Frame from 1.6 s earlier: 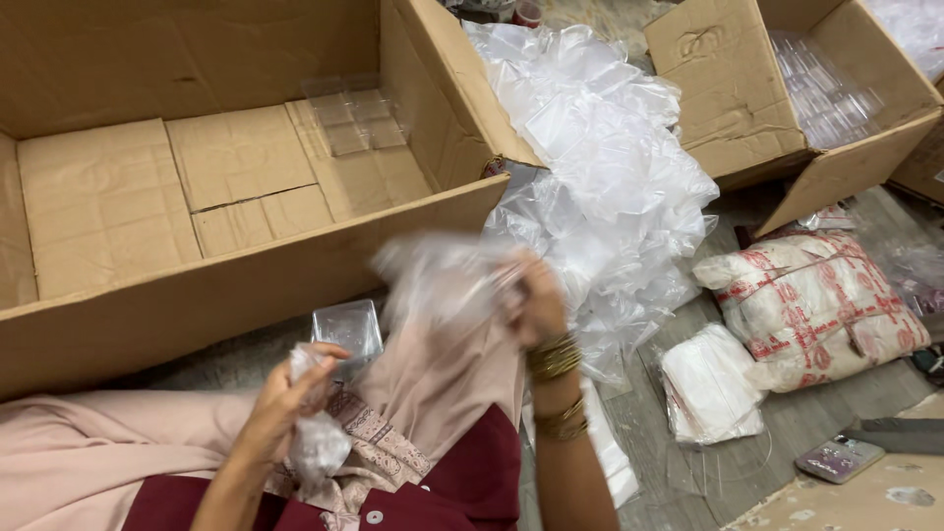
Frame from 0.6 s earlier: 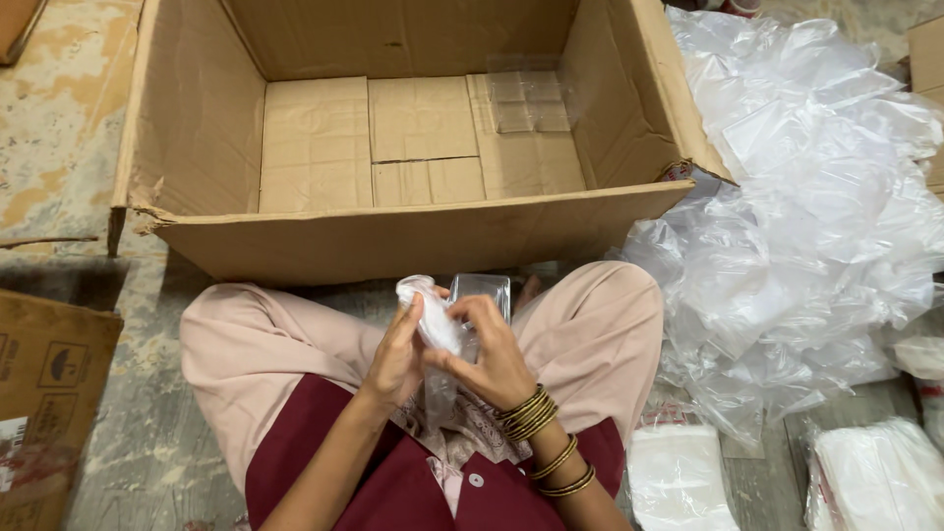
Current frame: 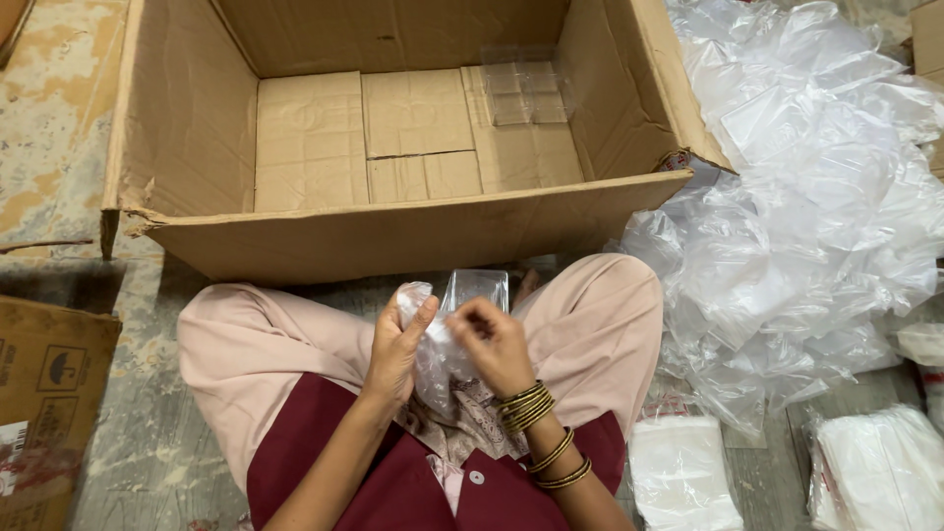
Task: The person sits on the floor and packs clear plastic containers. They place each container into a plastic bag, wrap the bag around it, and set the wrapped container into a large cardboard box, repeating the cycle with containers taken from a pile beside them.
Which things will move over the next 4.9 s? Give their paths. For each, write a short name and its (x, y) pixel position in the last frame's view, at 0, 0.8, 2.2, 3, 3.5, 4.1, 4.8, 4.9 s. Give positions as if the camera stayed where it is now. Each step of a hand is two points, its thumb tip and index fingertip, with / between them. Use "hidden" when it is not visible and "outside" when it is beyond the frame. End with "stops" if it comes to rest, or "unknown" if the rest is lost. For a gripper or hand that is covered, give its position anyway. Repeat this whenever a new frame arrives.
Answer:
bunch of clear plastic bags: (435, 351) (442, 355) (435, 387) (435, 351) (436, 358) (427, 366) (453, 335) (449, 329)
clear plastic bag: hidden hidden (482, 375) (459, 318) (454, 329) (502, 359) hidden hidden
clear plastic container: (478, 292) (478, 292) (478, 292) (470, 300) (463, 322) (509, 365) hidden hidden
left hand: (429, 301)/(431, 296) (438, 310)/(442, 311) (467, 339)/(477, 346) (456, 280)/(452, 263) (456, 291)/(460, 294) (454, 311)/(453, 335) (431, 298)/(431, 292) (425, 293)/(423, 287)
right hand: (456, 321)/(462, 317) (467, 315)/(461, 318) (518, 312)/(517, 282) (497, 312)/(491, 280) (491, 308)/(481, 297) (562, 302)/(556, 306) (580, 278)/(602, 249) (496, 303)/(513, 269)

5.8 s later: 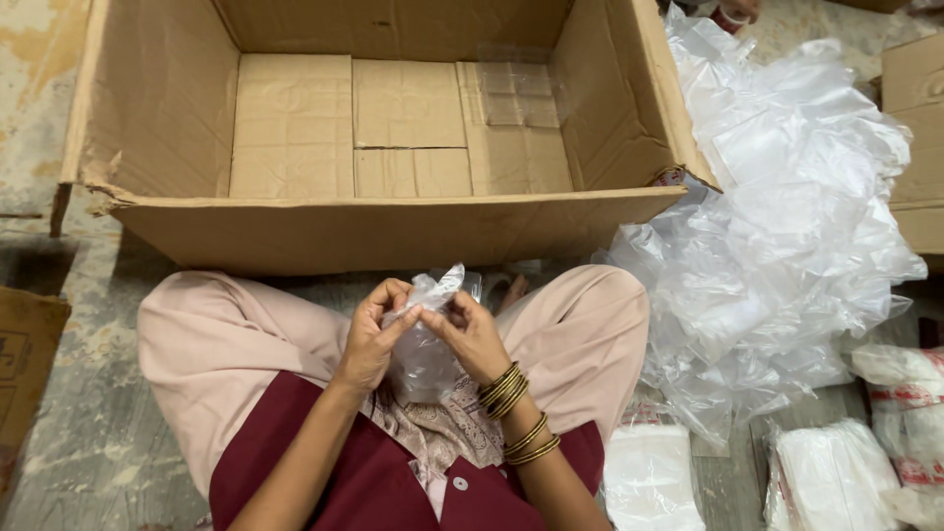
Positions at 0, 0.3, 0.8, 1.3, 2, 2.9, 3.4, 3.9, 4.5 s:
bunch of clear plastic bags: (425, 339) (441, 340) (417, 356) (419, 375) (431, 380) (387, 364) (393, 368) (379, 369) (386, 353)
clear plastic bag: hidden hidden hidden hidden (441, 362) (431, 322) (408, 331) (397, 332) (747, 195)
clear plastic container: (465, 288) (465, 288) (465, 288) (465, 288) (465, 288) (438, 304) (415, 312) (401, 327) (754, 200)
left hand: (415, 309)/(397, 308) (402, 312)/(394, 278) (394, 288)/(403, 285) (417, 310)/(404, 316) (417, 318)/(423, 324) (427, 292)/(409, 269) (404, 280)/(406, 282) (397, 281)/(402, 288) (407, 307)/(416, 299)
right hand: (443, 307)/(438, 302) (462, 300)/(454, 294) (440, 315)/(450, 284) (446, 309)/(443, 314) (469, 302)/(464, 300) (459, 312)/(467, 293) (443, 301)/(433, 284) (425, 307)/(421, 303) (740, 257)/(740, 263)

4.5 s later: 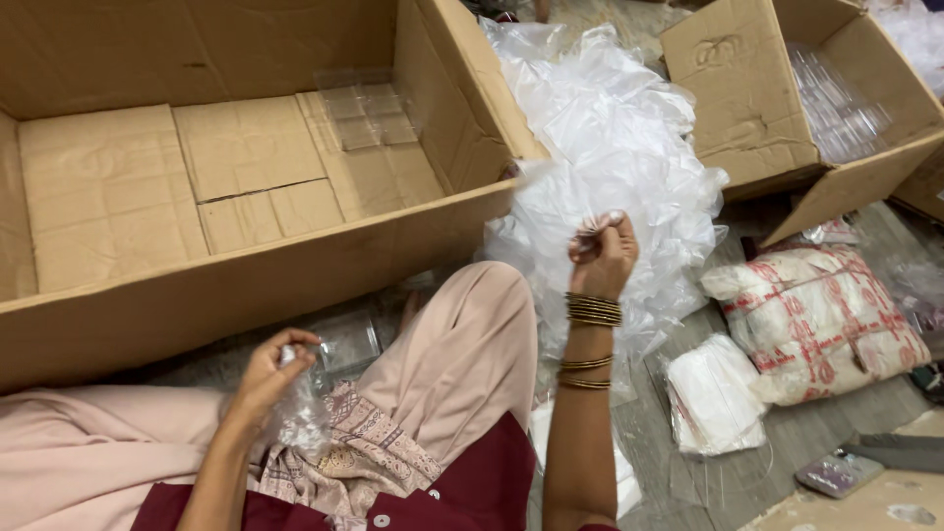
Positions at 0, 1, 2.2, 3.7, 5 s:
bunch of clear plastic bags: (299, 410) (323, 429) (329, 402) hidden (336, 400)
stack of clear plastic containers: (356, 130) (382, 133) (376, 347) hidden (406, 353)
stack of clear plastic containers: (382, 105) (382, 105) (382, 105) (409, 117) (239, 136)
left hand: (311, 355)/(318, 343) (340, 342)/(341, 325) (362, 340)/(364, 333) (357, 409)/(346, 392) (370, 331)/(374, 314)
right hand: (600, 223)/(601, 229) (394, 162)/(382, 120) (378, 385)/(359, 305) (366, 94)/(394, 47) (305, 213)/(263, 93)

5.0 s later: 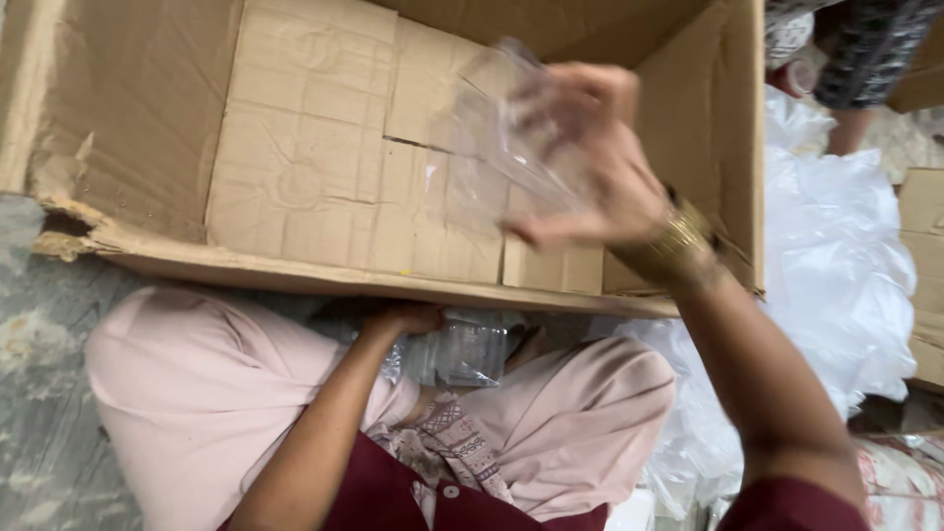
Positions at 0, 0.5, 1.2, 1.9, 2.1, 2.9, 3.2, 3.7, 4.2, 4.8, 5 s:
bunch of clear plastic bags: (391, 361) (386, 360) (386, 386) (372, 367) (329, 395) (368, 511) (369, 514) (377, 504) (374, 473) (434, 469) (436, 473)
stack of clear plastic containers: (509, 148) (482, 363) (484, 372) stops
clear plastic container: hidden (590, 149) (585, 147) (587, 188) (550, 364) (423, 421) (423, 428) (425, 436) (487, 357) (513, 359) (513, 359)
left hand: (450, 315)/(458, 296) (435, 317)/(440, 309) (429, 317)/(434, 300) (420, 306)/(426, 303) (376, 322)/(387, 315) (402, 460)/(405, 354) (401, 462)/(408, 357) (394, 448)/(415, 356) (374, 407)/(393, 330) (418, 423)/(429, 367) (424, 421)/(431, 384)
right hand: (516, 245)/(557, 111) (478, 410)/(498, 342) (559, 154)/(596, 121) (562, 265)/(642, 179) (521, 423)/(581, 367) (401, 477)/(447, 421) (399, 496)/(450, 387) (387, 502)/(431, 385) (483, 387)/(531, 335) (460, 425)/(476, 391) (462, 428)/(481, 392)

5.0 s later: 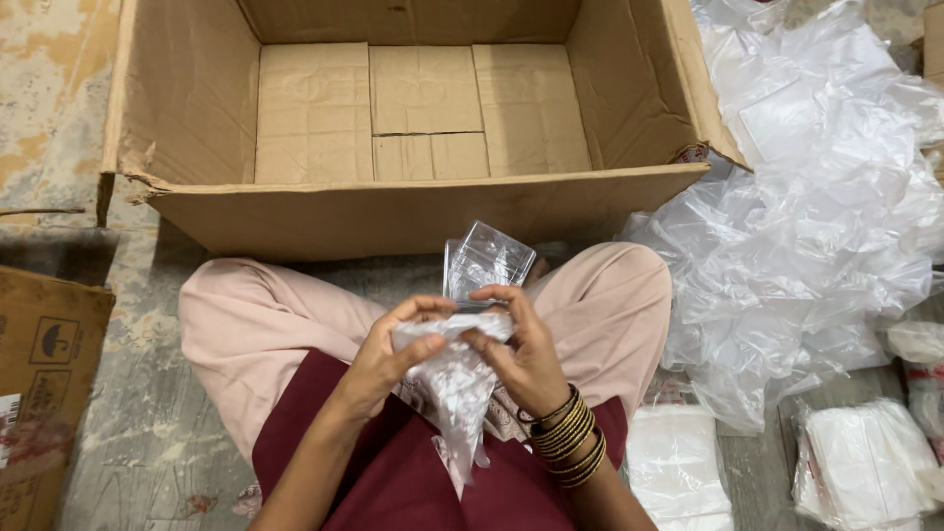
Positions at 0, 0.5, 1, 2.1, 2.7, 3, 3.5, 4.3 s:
bunch of clear plastic bags: (454, 381) (447, 372) (438, 378) (428, 384) (429, 394) (446, 398) (433, 360) hidden
clear plastic container: (493, 261) (493, 261) (493, 261) (493, 261) (493, 261) (493, 261) (479, 289) (433, 375)
clear plastic bag: hidden hidden hidden hidden hidden (486, 382) (475, 281) (426, 365)
left hand: (437, 338)/(441, 311) (406, 326)/(420, 297) (431, 332)/(435, 322) (435, 317)/(430, 323) (422, 317)/(435, 332) (447, 348)/(451, 351) (446, 265)/(451, 248) (453, 287)/(451, 290)
right hand: (468, 336)/(478, 302) (468, 349)/(482, 297) (454, 351)/(463, 319) (463, 323)/(453, 326) (483, 315)/(474, 329) (535, 327)/(531, 311) (507, 269)/(506, 239) (487, 311)/(476, 312)

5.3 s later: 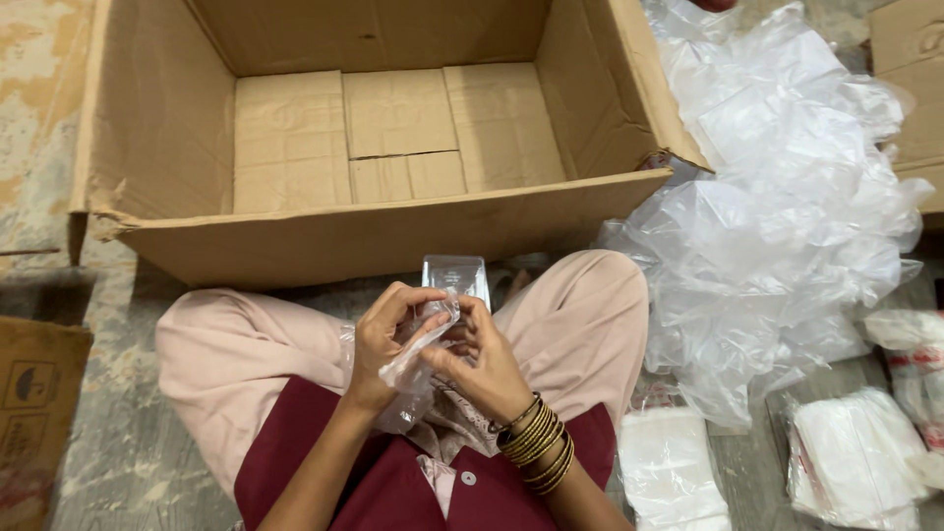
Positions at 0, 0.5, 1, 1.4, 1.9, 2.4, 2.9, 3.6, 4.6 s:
bunch of clear plastic bags: (413, 369) (402, 383) (430, 385) (426, 379) (422, 371) (422, 368) (421, 371) (417, 375) (410, 411)
clear plastic bag with container: hidden hidden hidden hidden hidden hidden hidden (462, 316) (428, 362)
left hand: (446, 317)/(439, 294) (446, 330)/(439, 292) (433, 316)/(428, 288) (435, 318)/(426, 328) (431, 318)/(429, 320) (427, 321)/(415, 329) (422, 326)/(433, 320) (447, 298)/(450, 290) (414, 310)/(414, 317)
right hand: (445, 343)/(451, 300) (438, 376)/(420, 340) (445, 337)/(455, 328) (452, 331)/(455, 328) (449, 335)/(449, 330) (449, 331)/(447, 330) (460, 329)/(459, 332) (487, 332)/(495, 311) (477, 334)/(455, 314)

